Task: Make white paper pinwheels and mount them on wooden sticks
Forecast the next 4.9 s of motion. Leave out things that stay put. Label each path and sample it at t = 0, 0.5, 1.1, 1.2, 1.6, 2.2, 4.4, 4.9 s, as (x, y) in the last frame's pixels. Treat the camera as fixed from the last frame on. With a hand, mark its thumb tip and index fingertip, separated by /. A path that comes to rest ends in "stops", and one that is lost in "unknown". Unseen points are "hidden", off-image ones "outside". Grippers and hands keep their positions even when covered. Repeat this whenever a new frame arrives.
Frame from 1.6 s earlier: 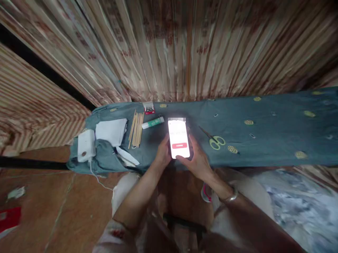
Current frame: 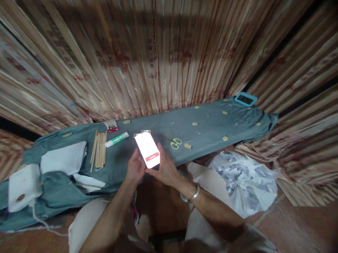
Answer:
smartphone: (147, 149) (150, 150) (146, 152) (145, 152) (151, 149) (208, 124) (240, 120) hidden
left hand: (138, 149)/(145, 144) (141, 148)/(149, 144) (139, 150)/(148, 144) (139, 150)/(148, 145) (144, 147)/(153, 145) (158, 158)/(158, 152) (157, 162)/(158, 155) (110, 198)/(124, 184)
right hand: (147, 172)/(158, 143) (153, 167)/(162, 142) (149, 170)/(159, 145) (149, 170)/(159, 145) (153, 165)/(164, 142) (208, 133)/(218, 123) (195, 140)/(192, 140) unknown

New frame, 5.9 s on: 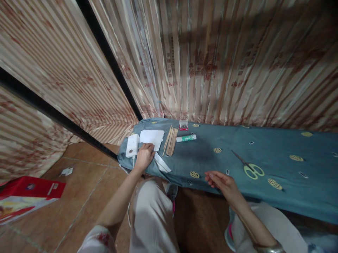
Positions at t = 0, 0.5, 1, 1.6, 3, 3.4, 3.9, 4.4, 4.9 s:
white square paper sheet: (152, 138) (152, 137) (151, 137) (151, 137) (151, 137) (152, 137) (157, 134) (212, 165) (214, 161)
right hand: (209, 174)/(205, 175) (212, 174)/(207, 175) (211, 174)/(207, 175) (215, 175)/(209, 176) (213, 176)/(209, 177) (212, 176)/(208, 177) (213, 176)/(209, 177) (226, 183)/(219, 173) (221, 162)/(218, 162)

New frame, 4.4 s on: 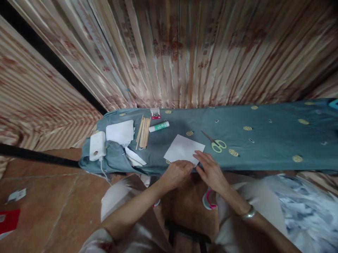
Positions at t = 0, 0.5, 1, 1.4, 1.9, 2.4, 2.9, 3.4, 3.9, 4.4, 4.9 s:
white square paper sheet: (184, 150) (186, 146) (181, 146) (181, 146) (180, 146) (181, 145) (185, 147) (186, 148) (197, 135) (190, 146) (190, 149)
left hand: (192, 170)/(195, 168) (179, 155)/(181, 148) (186, 163)/(190, 153) (188, 169)/(189, 154) (185, 168)/(189, 155) (184, 167)/(189, 156) (168, 176)/(175, 162) (170, 177)/(175, 162) (189, 157)/(200, 145) (183, 155)/(187, 154) (183, 161)/(187, 159)
right hand: (197, 164)/(191, 156) (192, 146)/(190, 146) (186, 141)/(186, 141) (186, 140)/(185, 141) (185, 140)/(185, 141) (189, 145)/(192, 133) (208, 144)/(207, 135) (196, 142)/(195, 145) (209, 152)/(199, 144) (206, 163)/(196, 151) (208, 153)/(197, 146)

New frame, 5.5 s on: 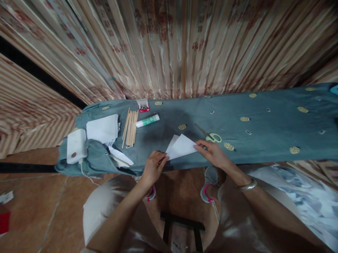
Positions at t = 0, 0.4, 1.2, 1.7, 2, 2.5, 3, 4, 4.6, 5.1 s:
white square paper sheet: (181, 147) (178, 146) (179, 146) (180, 145) (180, 148) (178, 148) (179, 149) (178, 139) (168, 129) (158, 120)
green-handled scissors: (210, 136) (210, 136) (210, 136) (210, 136) (210, 136) (210, 136) (210, 136) (209, 137) (206, 136) (201, 143)
left hand: (168, 157)/(170, 157) (168, 157)/(170, 145) (184, 168)/(185, 151) (179, 167)/(184, 152) (161, 174)/(169, 160) (157, 178)/(163, 163) (156, 159)/(152, 145) (173, 145)/(171, 143) (162, 132)/(158, 130) (153, 126)/(150, 125)
right hand: (194, 146)/(194, 150) (190, 143)/(190, 144) (190, 143)/(190, 143) (189, 150)/(190, 137) (200, 147)/(194, 140) (196, 146)/(191, 142) (198, 146)/(197, 147) (212, 139)/(212, 133) (209, 141)/(207, 136) (198, 148)/(192, 143)

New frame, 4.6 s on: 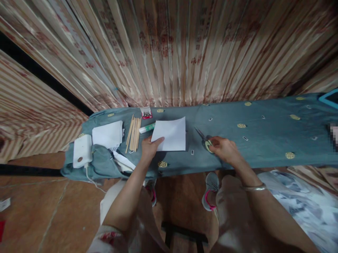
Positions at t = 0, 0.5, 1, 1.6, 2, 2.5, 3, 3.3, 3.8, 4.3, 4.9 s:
white square paper sheet: (170, 135) (160, 127) (163, 128) (167, 130) (168, 131) (168, 131) (169, 131) (171, 133) (172, 134) (174, 136) (175, 136)
green-handled scissors: (206, 142) (201, 148) (197, 156) (196, 156) stops
left hand: (164, 138)/(161, 136) (157, 132)/(153, 131) (160, 134)/(157, 132) (162, 136)/(160, 134) (163, 136)/(161, 135) (163, 137)/(161, 135) (164, 137)/(162, 136) (166, 139)/(164, 138) (168, 140)/(166, 139) (169, 141)/(167, 141) (170, 142)/(168, 143)
right hand: (208, 146)/(207, 142) (199, 152)/(193, 148) (195, 163)/(188, 157) (194, 164)/(187, 158) (194, 165)/(187, 158) (193, 165)/(188, 159) (192, 162)/(186, 158) (192, 162)/(186, 158) (191, 161)/(187, 159) (191, 161)/(188, 162) (190, 162)/(191, 164)

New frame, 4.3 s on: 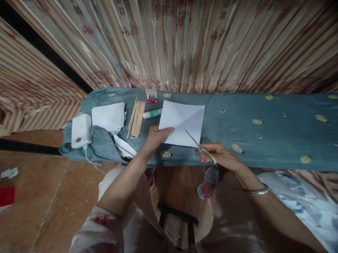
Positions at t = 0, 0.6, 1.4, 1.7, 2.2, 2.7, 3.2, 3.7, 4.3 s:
white square paper sheet: (182, 124) (183, 125) (182, 124) (174, 121) (191, 146) (191, 138) (194, 123) (187, 120) (171, 112)
green-handled scissors: (201, 148) (201, 148) (201, 148) (220, 147) (216, 131) (214, 132) (217, 123) (211, 130) (201, 148)
left hand: (175, 130)/(172, 130) (176, 131)/(173, 132) (176, 131)/(173, 131) (170, 128)/(168, 127) (182, 146)/(178, 146) (179, 132)/(179, 126) (204, 159)/(195, 129) (188, 133)/(184, 130) (180, 123)/(174, 119)
right hand: (198, 155)/(194, 154) (198, 155)/(196, 157) (197, 156)/(193, 155) (218, 155)/(210, 150) (212, 137)/(213, 123) (207, 135)/(208, 125) (205, 125)/(209, 124) (200, 130)/(203, 129) (195, 152)/(189, 150)

